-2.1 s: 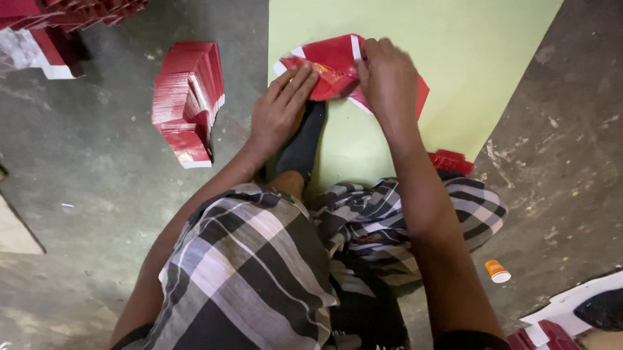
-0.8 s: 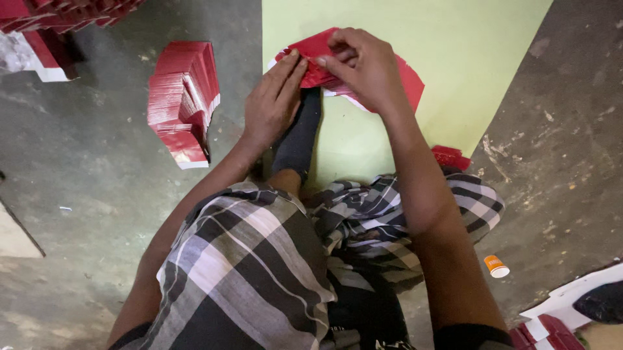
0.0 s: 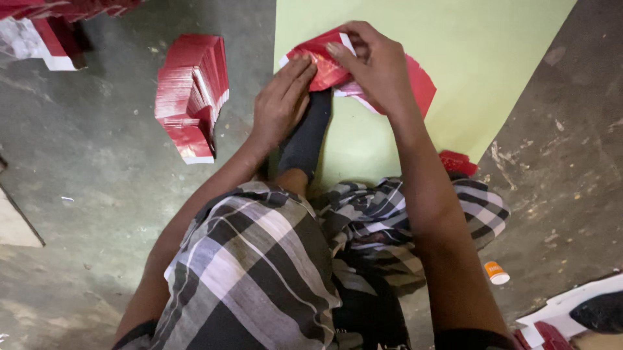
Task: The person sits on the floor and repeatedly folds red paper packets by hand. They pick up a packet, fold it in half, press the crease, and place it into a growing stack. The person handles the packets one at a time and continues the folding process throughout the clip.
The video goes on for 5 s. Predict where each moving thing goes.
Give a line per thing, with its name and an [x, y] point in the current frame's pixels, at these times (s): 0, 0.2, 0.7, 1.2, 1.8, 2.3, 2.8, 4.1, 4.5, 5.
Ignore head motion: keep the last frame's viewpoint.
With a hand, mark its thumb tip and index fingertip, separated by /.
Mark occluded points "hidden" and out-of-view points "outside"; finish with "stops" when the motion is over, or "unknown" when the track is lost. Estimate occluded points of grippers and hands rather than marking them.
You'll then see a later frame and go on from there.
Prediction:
bundle of folded red paper packets: [352, 68] [351, 68] [351, 68] [351, 67] [354, 67] [364, 66] [365, 78] [353, 73] [347, 83] [367, 99]
left hand: [304, 86]/[313, 61] [306, 86]/[311, 61] [308, 82]/[311, 60] [305, 76]/[305, 55] [302, 75]/[299, 40] [319, 66]/[319, 25] [306, 73]/[296, 36] [329, 88]/[347, 56] [325, 90]/[340, 51] [360, 117]/[352, 93]
right hand: [337, 52]/[343, 33] [331, 53]/[336, 34] [327, 48]/[336, 31] [325, 48]/[333, 32] [324, 57]/[335, 45] [337, 78]/[329, 53] [307, 9]/[290, 11] [356, 104]/[405, 59] [404, 62]/[386, 15] [409, 98]/[429, 82]

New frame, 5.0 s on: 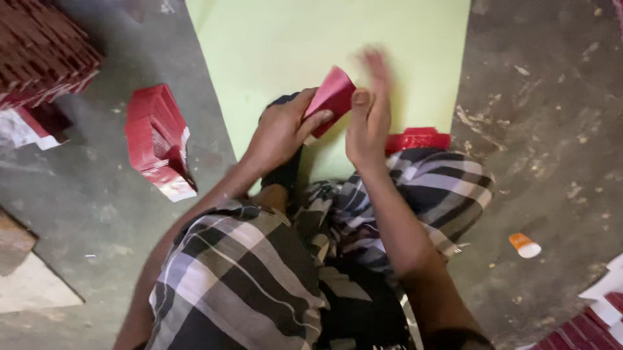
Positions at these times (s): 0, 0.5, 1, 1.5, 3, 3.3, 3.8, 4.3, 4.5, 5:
bundle of folded red paper packets: [329, 100] [325, 121] [313, 95] [293, 77] [296, 82] [330, 85] [300, 68] [334, 102] [310, 59] [314, 64]
left hand: [326, 118]/[316, 98] [318, 131]/[329, 122] [296, 118]/[299, 87] [270, 72]/[272, 41] [300, 91]/[292, 55] [334, 93]/[324, 67] [314, 61]/[307, 55] [340, 116]/[327, 94] [299, 60]/[286, 42] [306, 71]/[292, 43]
right hand: [356, 87]/[376, 67] [340, 106]/[370, 72] [351, 102]/[374, 69] [356, 58]/[388, 6] [339, 64]/[297, 33] [380, 22]/[346, 45] [294, 5]/outside [372, 49]/[350, 76] [339, 66]/[335, 45] [325, 93]/[343, 61]

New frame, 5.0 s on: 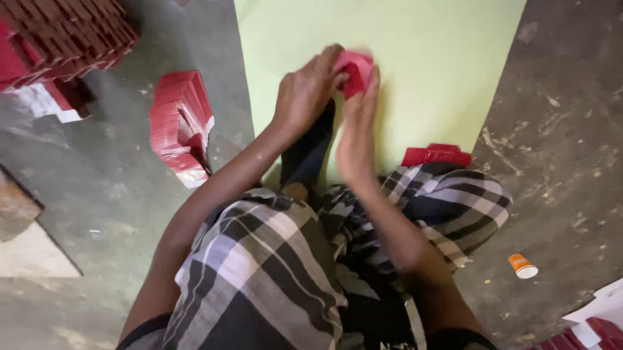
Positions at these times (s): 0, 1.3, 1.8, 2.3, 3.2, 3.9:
bundle of folded red paper packets: [354, 72] [339, 89] [355, 75] [384, 29] [586, 200] [577, 190]
left hand: [343, 76]/[334, 47] [335, 65]/[333, 64] [347, 87]/[330, 73] [362, 39]/[356, 12] [513, 181]/[514, 161] [517, 179]/[513, 162]
right hand: [366, 105]/[384, 74] [391, 48]/[346, 49] [406, 46]/[359, 40] [412, 119]/[413, 79] [551, 204]/outside [531, 179]/[530, 175]

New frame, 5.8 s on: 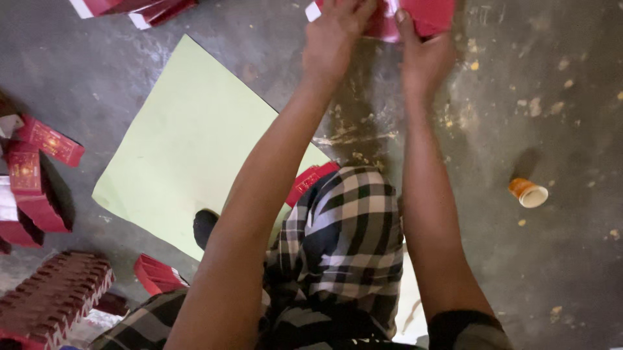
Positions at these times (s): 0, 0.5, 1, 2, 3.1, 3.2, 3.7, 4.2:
bundle of folded red paper packets: [389, 16] [394, 18] [384, 12] [283, 58] stops
stack of red-and-white packet blanks: hidden hidden hidden hidden [83, 237] [136, 270] [203, 230] [192, 190]
right hand: outside outside/[394, 0] [435, 49]/[441, 54] [174, 236]/[175, 225] [111, 246]/[111, 238] [162, 239]/[163, 243] [225, 228]/[207, 226] [219, 186]/[200, 161]

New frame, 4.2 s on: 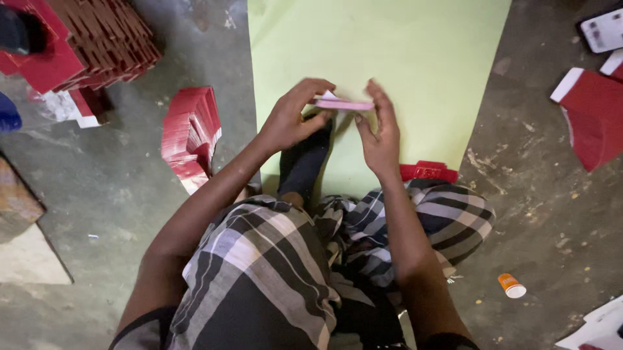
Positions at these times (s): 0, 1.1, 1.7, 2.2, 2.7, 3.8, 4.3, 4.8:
stack of red-and-white packet blanks: [344, 103] [344, 114] [316, 147] [316, 150] [313, 150] [359, 101] [343, 103] [329, 109]
left hand: [327, 113]/[330, 88] [323, 117]/[324, 102] [281, 151]/[292, 128] [285, 157]/[313, 130] [282, 130]/[282, 134] [335, 95]/[337, 85] [331, 104]/[326, 93] [323, 115]/[326, 113]
right hand: [356, 120]/[369, 89] [352, 124]/[360, 111] [336, 173]/[337, 148] [336, 170]/[337, 142] [334, 172]/[335, 143] [386, 104]/[381, 109] [361, 101]/[370, 107] [338, 118]/[345, 123]

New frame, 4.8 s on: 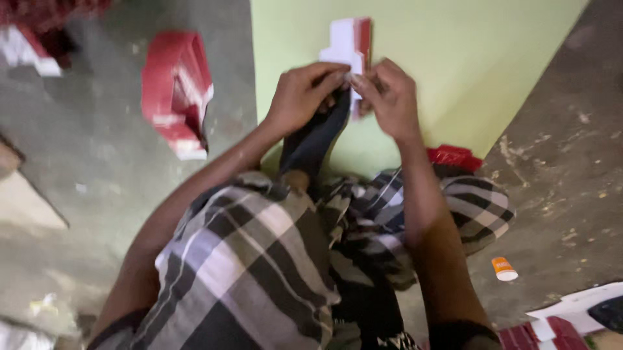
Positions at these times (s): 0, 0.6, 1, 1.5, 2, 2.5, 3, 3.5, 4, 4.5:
stack of red-and-white packet blanks: [349, 64] [356, 59] [356, 60] [357, 62] [360, 67] stops
left hand: [340, 73]/[344, 69] [369, 70]/[349, 81] [360, 96]/[351, 37] [346, 126]/[379, 78] [357, 133]/[391, 77] [351, 134]/[384, 80] [361, 130]/[398, 72] [362, 116]/[402, 71] [369, 119]/[403, 57] [366, 128]/[400, 82]
right hand: [357, 78]/[365, 84] [361, 90]/[374, 51] [366, 87]/[375, 50] [370, 92]/[381, 54] [381, 90]/[395, 57] outside/[430, 16] outside/[458, 16] unknown

